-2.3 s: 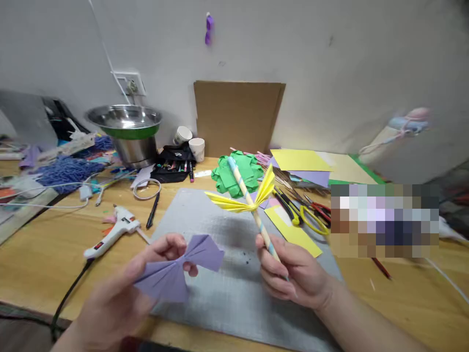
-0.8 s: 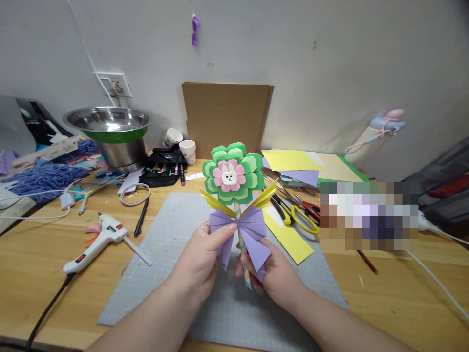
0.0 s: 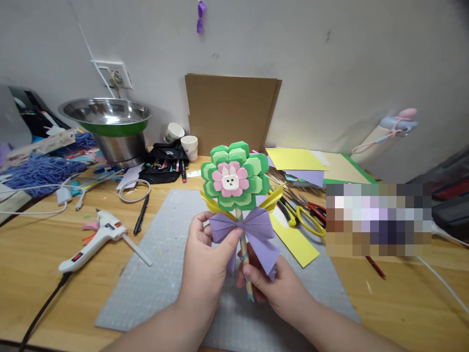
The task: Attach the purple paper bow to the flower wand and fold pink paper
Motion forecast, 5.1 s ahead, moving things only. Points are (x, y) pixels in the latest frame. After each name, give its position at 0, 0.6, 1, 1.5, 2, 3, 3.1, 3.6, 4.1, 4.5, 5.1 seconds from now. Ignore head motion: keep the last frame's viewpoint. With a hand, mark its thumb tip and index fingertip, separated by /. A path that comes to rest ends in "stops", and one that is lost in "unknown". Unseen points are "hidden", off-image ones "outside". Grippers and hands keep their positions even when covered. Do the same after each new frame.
left hand: (242, 225)/(220, 214) (243, 231)/(219, 207) (237, 231)/(221, 212) (238, 233)/(224, 205) (238, 229)/(222, 206) (233, 227)/(215, 208) (233, 228)/(215, 206) (236, 225)/(217, 202) stops
right hand: (242, 264)/(242, 271) (243, 280)/(239, 274) (241, 288)/(239, 285) (239, 285)/(239, 277) (240, 287)/(240, 281) (235, 279)/(230, 272) (234, 279)/(230, 273) (236, 278)/(232, 271) stops

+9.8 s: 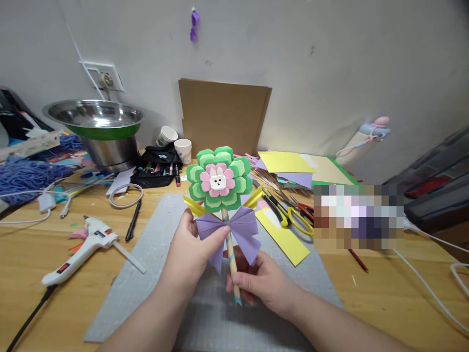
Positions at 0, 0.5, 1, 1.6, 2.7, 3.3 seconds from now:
purple paper bow: (227, 229) (228, 228) (228, 227) (227, 227) (229, 228) (180, 255)
paper flower wand: (224, 208) (224, 207) (223, 207) (224, 208) (226, 207) (243, 197)
left hand: (228, 223)/(211, 208) (229, 223)/(213, 209) (229, 222)/(214, 211) (230, 223)/(211, 206) (232, 227)/(210, 208) (178, 264)/(175, 256)
right hand: (232, 276)/(227, 266) (232, 277)/(227, 268) (232, 275)/(229, 267) (231, 275)/(229, 268) (233, 275)/(231, 279) (248, 246)/(236, 234)

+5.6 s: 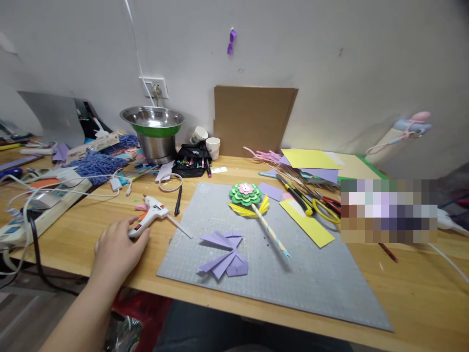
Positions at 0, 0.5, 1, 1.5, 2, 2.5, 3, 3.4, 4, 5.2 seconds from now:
white hot glue gun: (150, 214) (154, 213) (213, 242) (301, 282) (303, 263) (289, 250) (292, 263) (290, 261) (284, 253) (256, 255)
narrow pink paper scrap: (140, 208) (140, 208) (198, 223) (269, 241) (266, 245) (263, 242) (204, 199) (180, 202) stops
left hand: (146, 227)/(139, 219) (151, 225)/(146, 230) (208, 267)/(213, 257) (229, 231)/(232, 232) (248, 225)/(249, 216) (262, 235)/(255, 240) (203, 195)/(203, 193) (220, 215)/(221, 208) (234, 228)/(232, 221) (216, 251)/(205, 238)

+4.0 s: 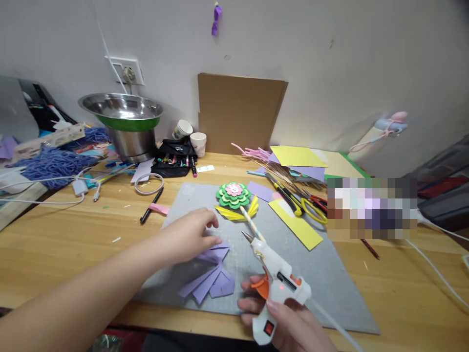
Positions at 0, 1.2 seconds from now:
purple paper bow: (211, 271) (202, 276)
white hot glue gun: (278, 279) (249, 276)
left hand: (220, 238)/(218, 230) (199, 271)/(187, 254)
right hand: (269, 298)/(256, 283) (240, 289)/(233, 277)

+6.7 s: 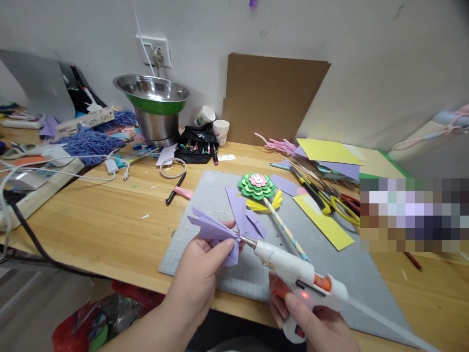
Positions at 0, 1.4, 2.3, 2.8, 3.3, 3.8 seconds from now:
purple paper bow: (231, 231) (211, 222) (208, 250) (202, 251) stops
white hot glue gun: (300, 279) (256, 250) stops
pale pink paper piece: (311, 203) (311, 203) (312, 202) (313, 200) (272, 280) (268, 340)
left hand: (237, 236)/(233, 223) (217, 230)/(210, 216) (207, 242)/(200, 221) (186, 227)/(167, 200) (259, 267)/(251, 255) (250, 320)/(267, 328)
right hand: (287, 287)/(275, 290) (285, 285)/(261, 258) (311, 203)/(313, 203) (314, 202)/(311, 204) (265, 263)/(263, 285) (255, 308)/(253, 325)

